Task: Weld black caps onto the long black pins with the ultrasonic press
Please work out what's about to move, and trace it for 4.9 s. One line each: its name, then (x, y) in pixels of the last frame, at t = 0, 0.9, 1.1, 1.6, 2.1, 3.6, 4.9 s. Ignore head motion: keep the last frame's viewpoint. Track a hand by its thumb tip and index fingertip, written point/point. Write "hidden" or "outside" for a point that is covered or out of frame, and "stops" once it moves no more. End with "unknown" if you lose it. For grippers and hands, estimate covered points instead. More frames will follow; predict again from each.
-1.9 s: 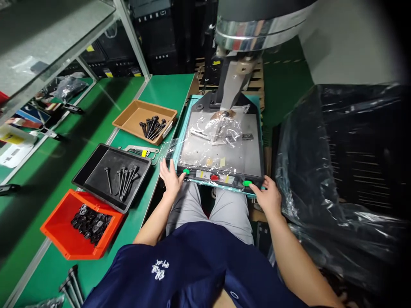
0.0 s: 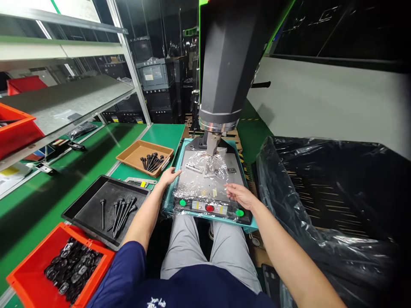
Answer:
clear plastic film sheet: (203, 177) (213, 232) (208, 233) (208, 218) (210, 227) stops
long black pin with cap: (210, 161) (210, 161) (210, 161) (210, 161) (210, 161) (215, 188) (200, 196)
left hand: (181, 171)/(177, 170) (184, 201)/(178, 202) (184, 199)/(179, 200) (181, 196)/(178, 191) (177, 199)/(175, 193) (215, 179)/(215, 180) (199, 201)/(199, 199)
right hand: (226, 188)/(226, 187) (251, 238)/(252, 238) (242, 231)/(246, 232) (239, 190)/(239, 187) (210, 155)/(211, 155) (220, 173)/(213, 172) (198, 192)/(196, 189)

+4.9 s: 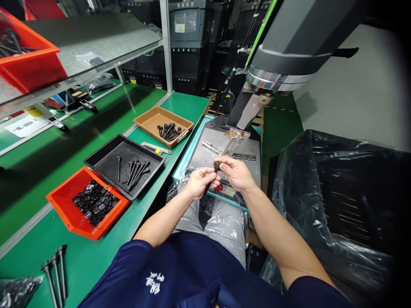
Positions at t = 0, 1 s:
long black pin with cap: (216, 171) (158, 201)
left hand: (218, 174)/(216, 173) (156, 212)/(157, 210)
right hand: (219, 165)/(215, 162) (175, 195)/(174, 181)

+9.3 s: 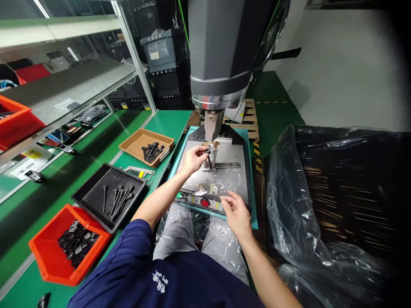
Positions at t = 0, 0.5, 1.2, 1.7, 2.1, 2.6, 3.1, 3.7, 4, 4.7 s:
clear plastic film sheet: (204, 216) (204, 216) (204, 216) (214, 211) (207, 211) (204, 205) (205, 187) (208, 174) (208, 171) (214, 162)
left hand: (208, 154)/(208, 149) (211, 147)/(211, 146) (209, 142)/(208, 142) (213, 185)/(208, 177) (206, 185)/(205, 186) (199, 186)/(200, 167) (194, 155)/(195, 155) (197, 141)/(196, 139) (196, 137)/(195, 135) (190, 133)/(188, 132)
right hand: (223, 199)/(227, 192) (235, 209)/(238, 203) (239, 210)/(241, 204) (226, 180)/(230, 180) (227, 185)/(233, 185) (219, 175)/(223, 172) (230, 152)/(228, 152) (226, 136)/(226, 136) (223, 130)/(223, 129) (229, 144)/(237, 148)

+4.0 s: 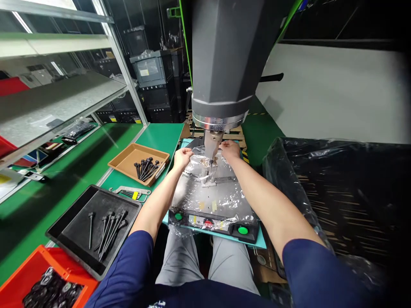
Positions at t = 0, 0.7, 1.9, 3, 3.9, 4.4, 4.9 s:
clear plastic film sheet: (207, 187) (213, 178) (215, 181) (215, 181) (211, 186) (214, 236) (211, 242)
left hand: (193, 153)/(192, 151) (186, 148)/(184, 148) (177, 216)/(171, 207) (172, 214)/(169, 206) (162, 196)/(159, 192) (167, 223)/(165, 217) (165, 230)/(162, 225)
right hand: (219, 145)/(219, 144) (228, 160)/(236, 164) (243, 232)/(254, 228) (249, 231)/(255, 224) (256, 177)/(263, 180) (271, 253)/(277, 261) (260, 263)/(264, 261)

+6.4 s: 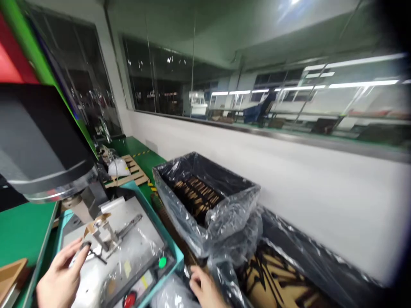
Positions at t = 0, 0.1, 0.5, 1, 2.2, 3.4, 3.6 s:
long black pin with cap: hidden (89, 259) (138, 290) outside outside outside outside
right hand: (194, 273)/(189, 264) (193, 268)/(189, 260) (157, 284)/(150, 274) outside outside outside outside

